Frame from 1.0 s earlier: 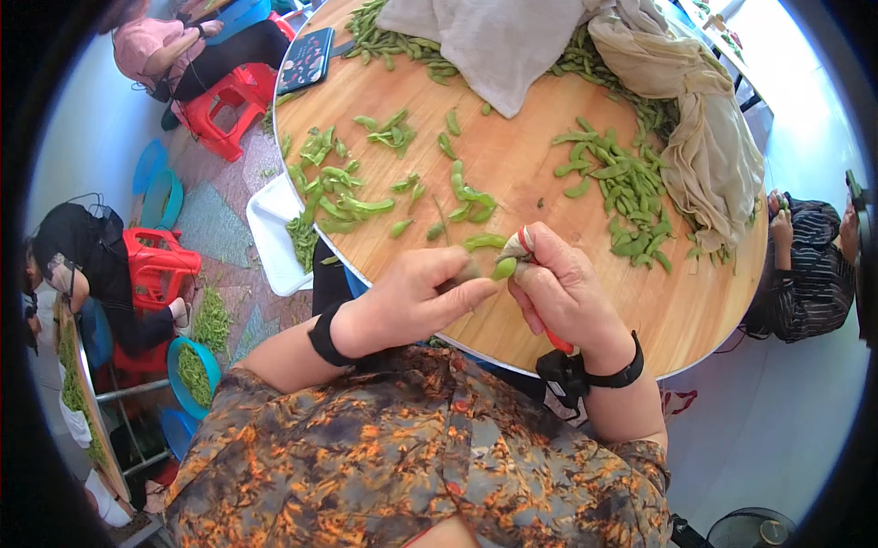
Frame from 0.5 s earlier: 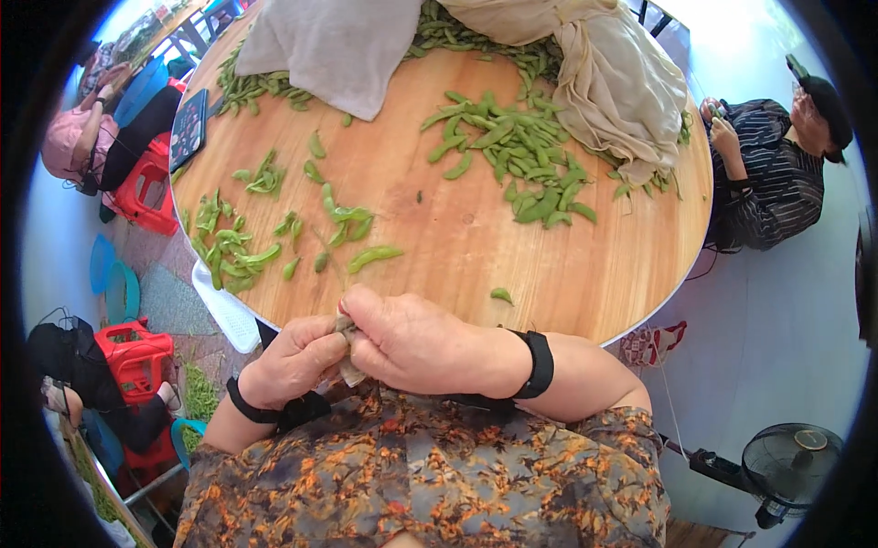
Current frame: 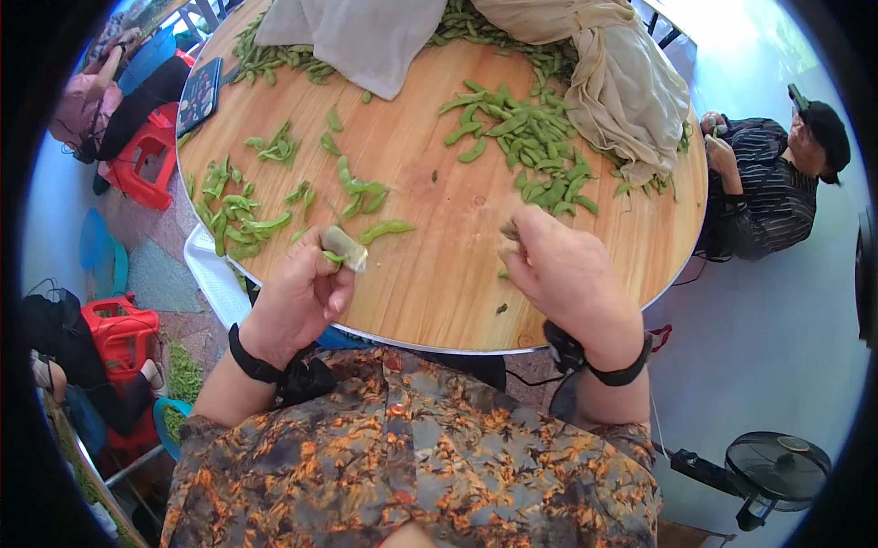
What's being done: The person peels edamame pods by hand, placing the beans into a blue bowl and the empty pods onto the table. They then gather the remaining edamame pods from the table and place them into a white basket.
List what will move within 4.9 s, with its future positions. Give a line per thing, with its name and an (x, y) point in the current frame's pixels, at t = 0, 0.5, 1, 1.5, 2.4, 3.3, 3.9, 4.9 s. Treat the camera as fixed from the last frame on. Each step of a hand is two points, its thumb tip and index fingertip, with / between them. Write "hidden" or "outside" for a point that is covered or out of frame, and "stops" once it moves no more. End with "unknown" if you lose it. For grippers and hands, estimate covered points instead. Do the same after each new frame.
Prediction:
small green edamame pod: (503, 273) (469, 241) (331, 264) hidden hidden hidden hidden hidden
red-handled snips: hidden hidden hidden hidden (439, 179) (572, 231) (509, 219) hidden
small heap of whole edamame pods: (532, 144) (532, 144) (532, 144) (532, 144) (532, 144) (532, 144) (460, 124) (397, 143)
white cloth: (359, 34) (359, 34) (359, 34) (359, 34) (359, 34) (359, 34) (359, 34) outside
left hand: (335, 260)/(349, 255) (331, 242)/(352, 220) (339, 272)/(358, 215) (343, 334)/(361, 317) outside (212, 197)/(219, 169) (338, 216)/(376, 183) (390, 47)/(403, 65)
right hand: (509, 251)/(510, 232) (483, 251)/(485, 238) (346, 262)/(342, 238) (398, 223)/(405, 181) (376, 133)/(381, 118) (529, 176)/(533, 170) (476, 149)/(485, 139) (446, 116)/(446, 105)

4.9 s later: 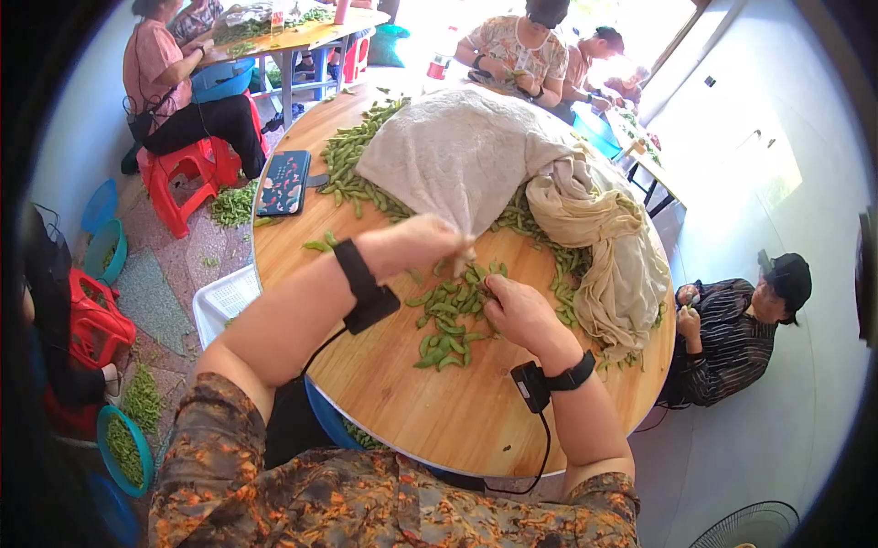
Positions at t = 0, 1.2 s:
white cloth: (456, 158) (448, 124)
left hand: (469, 235)/(471, 249) (433, 250)/(437, 236)
right hand: (491, 298)/(491, 286) (488, 257)/(481, 242)

